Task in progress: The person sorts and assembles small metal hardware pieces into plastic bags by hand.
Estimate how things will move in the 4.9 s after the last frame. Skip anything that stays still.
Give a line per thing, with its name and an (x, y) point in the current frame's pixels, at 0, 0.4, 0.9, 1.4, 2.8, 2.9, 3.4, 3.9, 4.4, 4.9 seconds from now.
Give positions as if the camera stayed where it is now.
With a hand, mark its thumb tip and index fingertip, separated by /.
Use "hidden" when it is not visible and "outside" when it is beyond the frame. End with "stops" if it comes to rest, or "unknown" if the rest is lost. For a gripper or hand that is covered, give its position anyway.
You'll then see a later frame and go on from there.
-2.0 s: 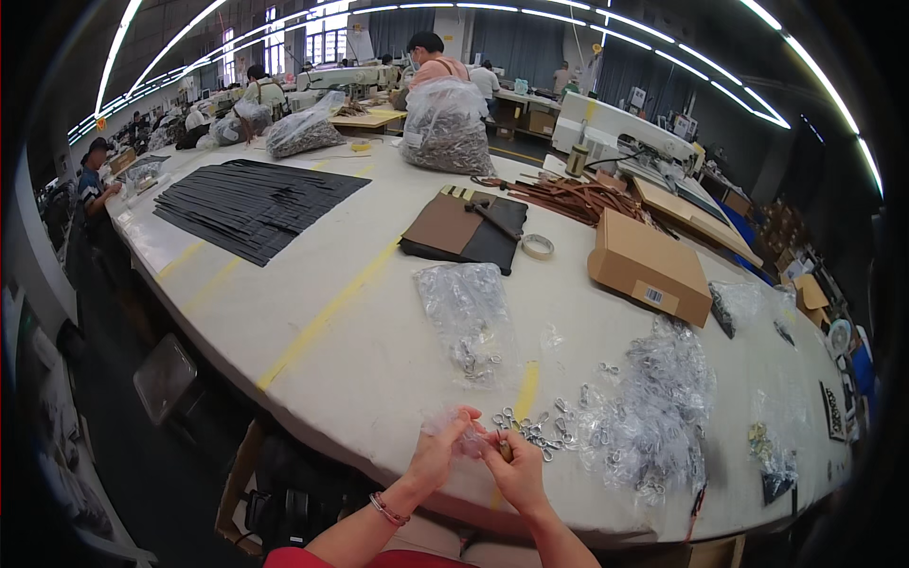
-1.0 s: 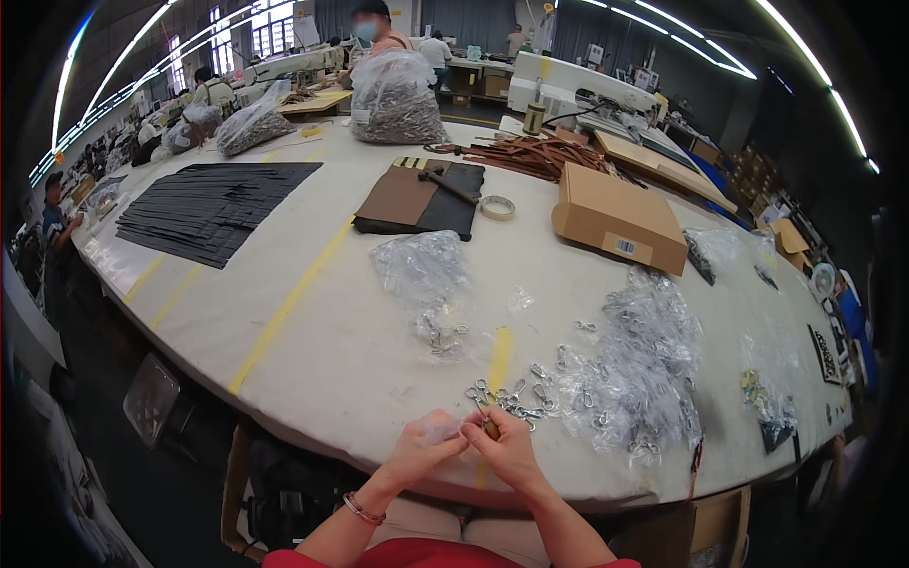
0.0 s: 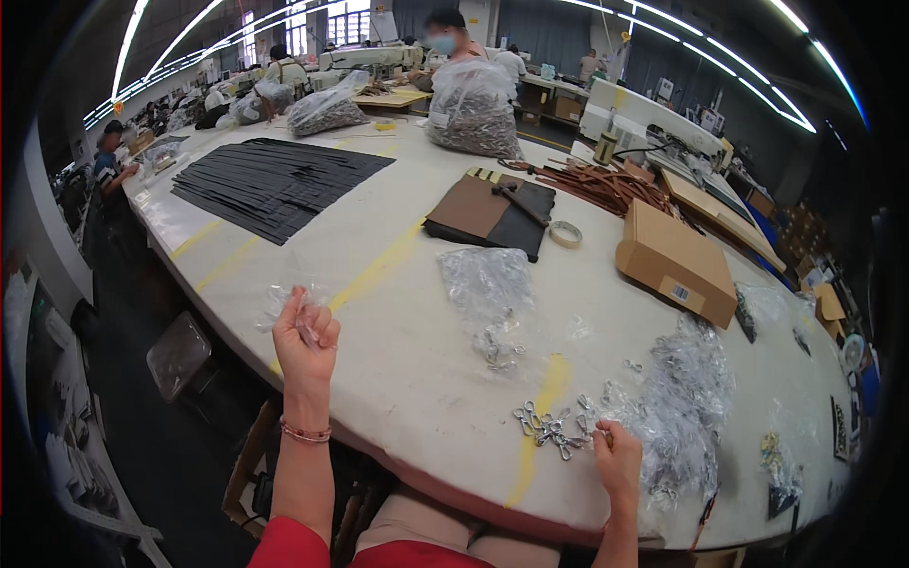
bunch of small clear plastic bags: (297, 311) (426, 412) (431, 418) (429, 418) (449, 413) (451, 417) (467, 423) (475, 424) (476, 427) (495, 426)
wooden-handled awl with red cord: (608, 439) (587, 422) (600, 396) (602, 401) (575, 420) (580, 424) (542, 448) (547, 448) (543, 442) (544, 430)
silver snap hook: (594, 433) (579, 416) (592, 399) hidden hidden hidden hidden hidden hidden hidden
silver snap hook: hidden hidden hidden (571, 434) (559, 439) (552, 434) (509, 436) (511, 429) (510, 428) (525, 423)
left hand: (301, 296)/(302, 299) (441, 399)/(440, 401) (448, 412)/(445, 411) (450, 414)/(450, 414) (465, 404)/(466, 404) (468, 406)/(468, 407) (495, 424)/(489, 411) (502, 428)/(505, 417) (501, 427)/(511, 426) (507, 433)/(512, 429)
right hand: (598, 433)/(602, 426) (579, 424)/(583, 417) (594, 399)/(596, 398) (597, 407)/(601, 393) (565, 428)/(574, 428) (563, 427)/(570, 427) (516, 446)/(528, 442) (523, 438)/(525, 428) (516, 439)/(518, 434) (529, 438)/(529, 422)

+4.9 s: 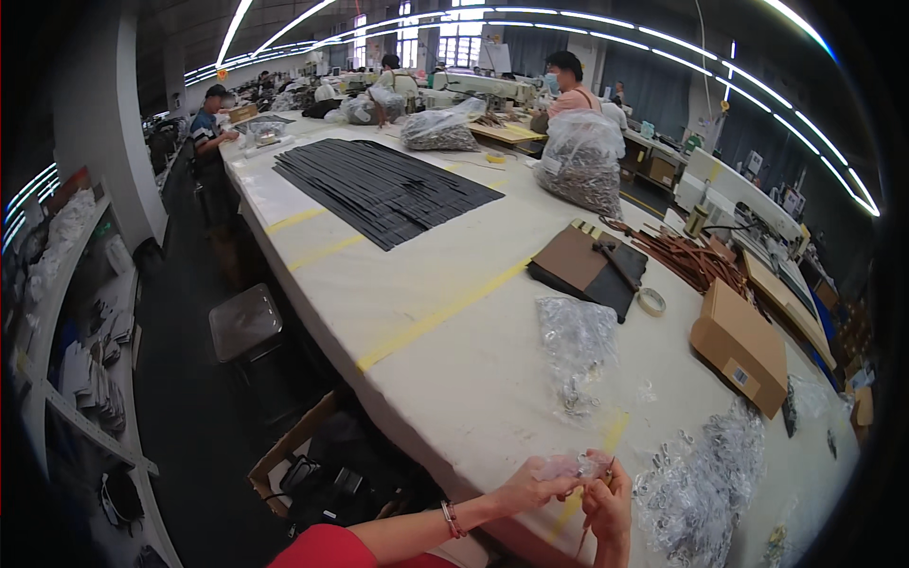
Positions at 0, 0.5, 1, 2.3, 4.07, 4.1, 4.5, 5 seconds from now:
bunch of small clear plastic bags: (560, 467) (561, 477) (542, 479) (547, 479) (516, 454) (515, 449) (526, 446) (538, 446)
wooden-handled awl with red cord: (604, 479) (605, 488) (621, 494) hidden (641, 486) stops
silver snap hook: (585, 470) (580, 483) (564, 485) (570, 478) hidden hidden hidden hidden
silver snap hook: hidden hidden hidden hidden (613, 498) (613, 498) (606, 495) (632, 479)
left hand: (569, 476)/(573, 473) (576, 488)/(577, 491) (562, 490)/(562, 496) (566, 482)/(571, 486) (539, 471)/(532, 475) (539, 464)/(532, 468) (550, 450)/(550, 455) (553, 444)/(554, 452)
right hand: (590, 483)/(592, 469) (586, 479)/(587, 482) (627, 473)/(601, 462) (582, 489)/(576, 470) (621, 479)/(625, 480) (626, 482)/(630, 481) (620, 498)/(615, 493) (635, 487)/(634, 482)

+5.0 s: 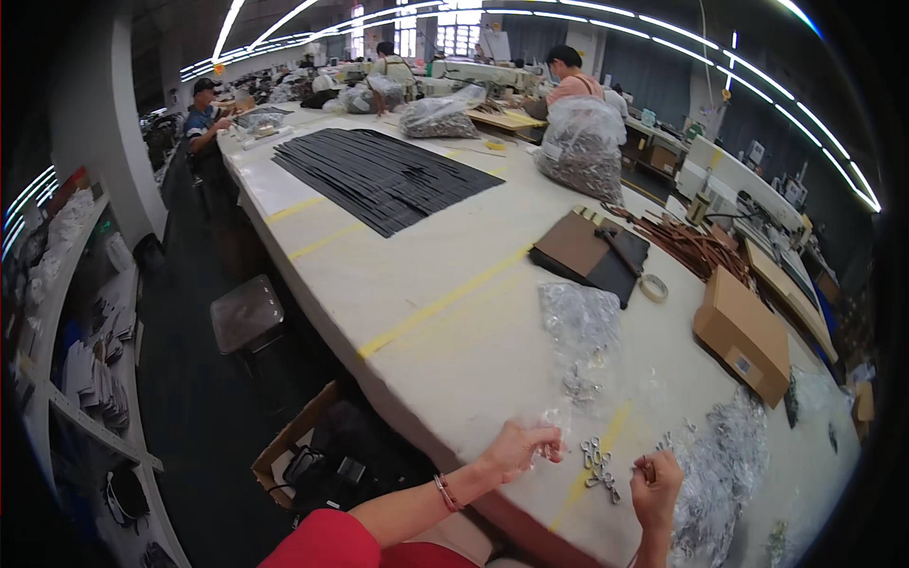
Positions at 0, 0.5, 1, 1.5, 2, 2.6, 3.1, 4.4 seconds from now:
bunch of small clear plastic bags: (543, 433) (557, 443) (554, 458) (546, 460) (557, 445) (551, 445) (560, 454) (551, 455)
wooden-handled awl with red cord: (649, 471) (607, 501) (606, 490) (604, 479) (603, 468) (605, 462) (611, 457) hidden
silver snap hook: (636, 467) (580, 474) (579, 464) (574, 452) (586, 451) (577, 463) (586, 458) (579, 453)
left hand: (557, 431)/(558, 439) (572, 443)/(576, 446) (569, 446)/(573, 448) (564, 452)/(571, 449) (578, 444)/(582, 443) (575, 453)/(580, 457) (579, 463)/(576, 471) (569, 459)/(571, 467)
right hand: (640, 475)/(639, 470) (589, 489)/(596, 486) (589, 484)/(597, 479) (583, 474)/(587, 466) (579, 463)/(581, 464) (585, 456)/(584, 457) (595, 448)/(589, 450) (585, 460)/(586, 439)

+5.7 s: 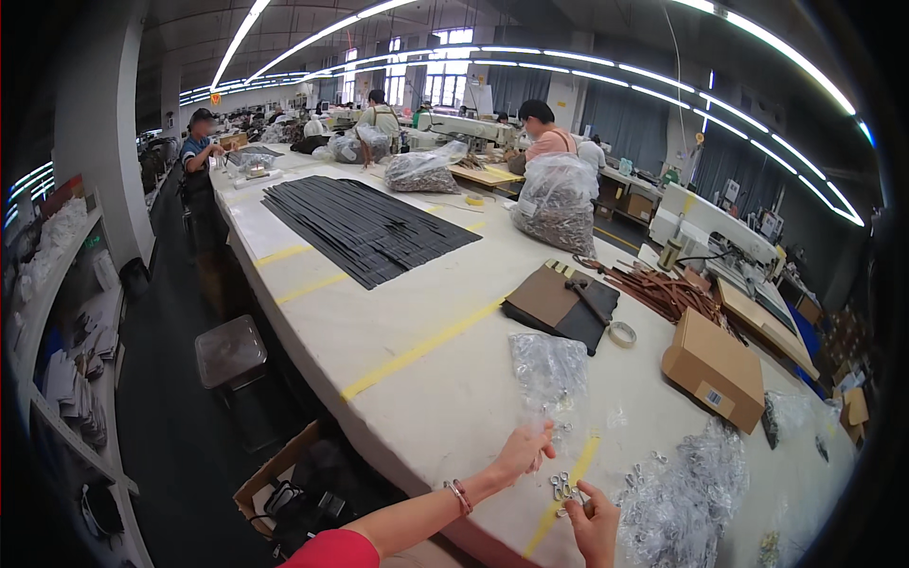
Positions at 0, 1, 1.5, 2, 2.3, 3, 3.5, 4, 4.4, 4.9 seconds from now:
bunch of small clear plastic bags: (535, 430) (509, 455) (524, 479) (504, 474) (504, 475) (512, 476) (507, 474) (514, 481) (526, 472) (516, 476)
wooden-handled awl with red cord: (588, 507) (611, 472) (598, 482) (589, 504) (574, 503) (596, 509) (599, 513) (594, 511) (579, 508) (569, 498)
silver snap hook: hidden hidden hidden (554, 516) (553, 520) (556, 493) (563, 493) (561, 487) (552, 486) (544, 482)
left hand: (552, 434)/(556, 439) (532, 464)/(525, 471) (548, 488)/(544, 492) (529, 471)/(528, 477) (523, 464)/(522, 470) (527, 465)/(529, 469) (523, 463)/(526, 469) (533, 471)/(534, 475) (541, 475)/(542, 475) (539, 478)/(541, 478)
right hand: (571, 506)/(579, 489) (595, 464)/(593, 469) (575, 484)/(577, 482) (576, 512)/(581, 509) (568, 512)/(570, 502) (572, 498)/(587, 489) (579, 498)/(596, 493) (575, 496)/(591, 492) (560, 494)/(573, 492) (546, 490)/(547, 492)

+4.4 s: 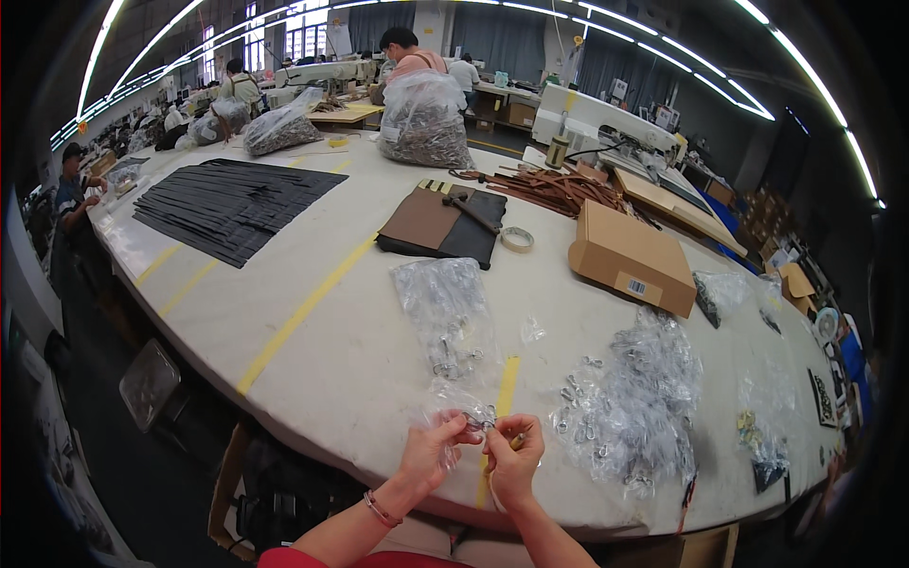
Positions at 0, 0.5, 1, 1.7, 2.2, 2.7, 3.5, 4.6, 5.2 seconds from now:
bunch of small clear plastic bags: (445, 416) (437, 423) (434, 437) (442, 438) (441, 441) (452, 440) (438, 440) (436, 442) (443, 438)
wooden-handled awl with red cord: (517, 442) (503, 432) (498, 442) (503, 437) hidden hidden hidden (498, 430) (488, 423)
silver snap hook: (479, 425) (469, 422) (466, 435) (473, 443) (474, 435) (476, 437) (467, 437) (464, 448) (465, 440)
left hand: (461, 416)/(463, 415) (461, 419)/(465, 417) (463, 430)/(463, 432) (465, 437)/(469, 438) (469, 442)/(471, 440) (468, 445)/(467, 448) (465, 443)/(461, 451) (460, 428)/(463, 438) (467, 445)/(472, 441)
right hand: (490, 431)/(504, 426) (473, 429)/(476, 431) (472, 439)/(474, 439) (480, 434)/(477, 435) (491, 445)/(470, 427) (483, 444)/(470, 420) (489, 448)/(483, 431) (475, 440)/(477, 434) (466, 430)/(463, 406)

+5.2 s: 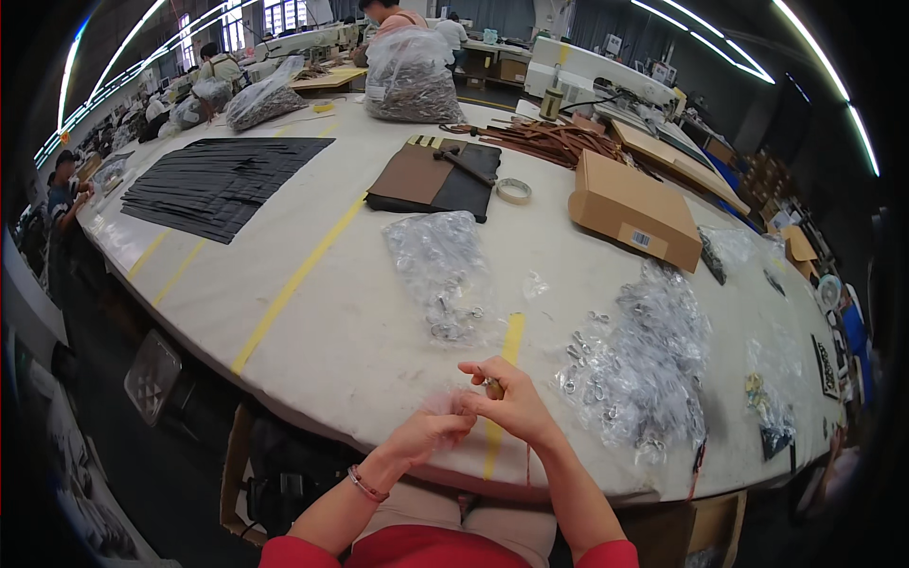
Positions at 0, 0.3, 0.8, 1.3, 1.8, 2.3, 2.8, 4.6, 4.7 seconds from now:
bunch of small clear plastic bags: (446, 406) (440, 412) (405, 391) (338, 353) (405, 369) (434, 380) (437, 390) (463, 415) (458, 414)
wooden-handled awl with red cord: (493, 388) (516, 380) (537, 362) (523, 375) (545, 382) (529, 406) (516, 397) hidden hidden
silver snap hook: (469, 408) (486, 398) hidden hidden hidden hidden hidden hidden hidden
silver snap hook: hidden hidden (506, 392) (509, 393) (506, 389) (478, 392) (479, 392) (487, 407) (486, 405)
left hand: (471, 413)/(477, 408) (461, 407)/(474, 416) (429, 384)/(426, 394) (331, 334)/(334, 337) (412, 359)/(415, 368) (452, 381)/(454, 381) (471, 391)/(471, 385) (480, 416)/(484, 415) (478, 417)/(483, 417)
right hand: (469, 396)/(466, 371) (487, 383)/(488, 384) (511, 372)/(511, 368) (523, 383)/(516, 376) (519, 398)/(518, 385) (496, 399)/(507, 392) (484, 405)/(485, 399) (493, 416)/(477, 392) (494, 409)/(481, 384)

